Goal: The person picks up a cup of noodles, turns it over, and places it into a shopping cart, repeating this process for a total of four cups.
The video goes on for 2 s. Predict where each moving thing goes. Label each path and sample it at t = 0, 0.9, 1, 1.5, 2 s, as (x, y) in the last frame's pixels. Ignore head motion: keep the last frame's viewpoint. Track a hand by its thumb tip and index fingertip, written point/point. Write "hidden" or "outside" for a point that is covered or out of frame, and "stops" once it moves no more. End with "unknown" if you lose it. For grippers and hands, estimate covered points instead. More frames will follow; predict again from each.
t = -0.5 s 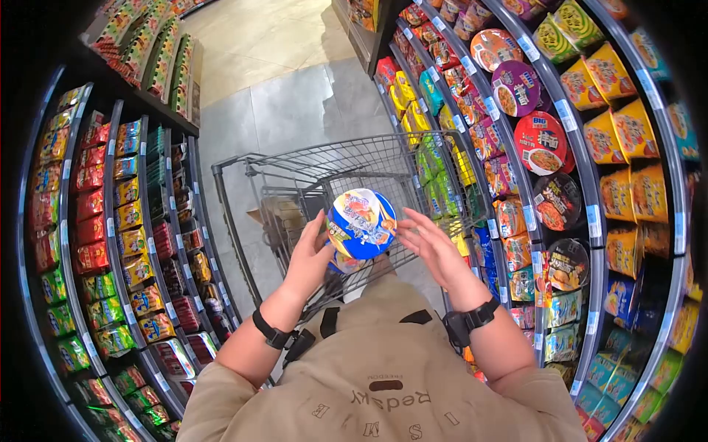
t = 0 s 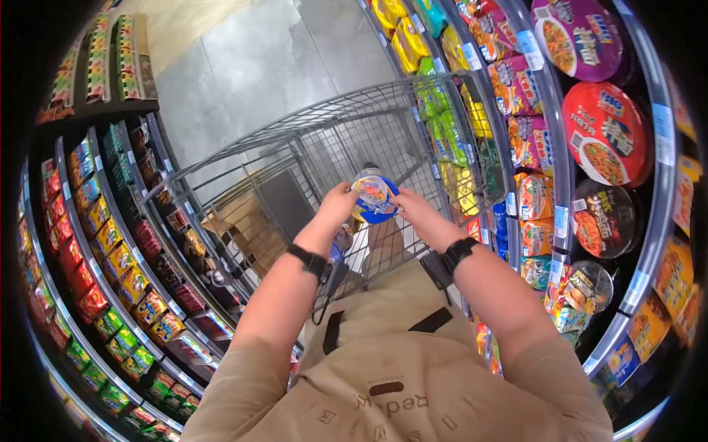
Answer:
left hand: (354, 188)/(352, 184) (368, 189)/(364, 189) (357, 189)/(355, 182) (240, 310)/(241, 288) (234, 327)/(239, 309)
right hand: (390, 197)/(386, 193) (388, 193)/(392, 187) (393, 196)/(396, 189) (437, 250)/(429, 236) (457, 341)/(454, 329)

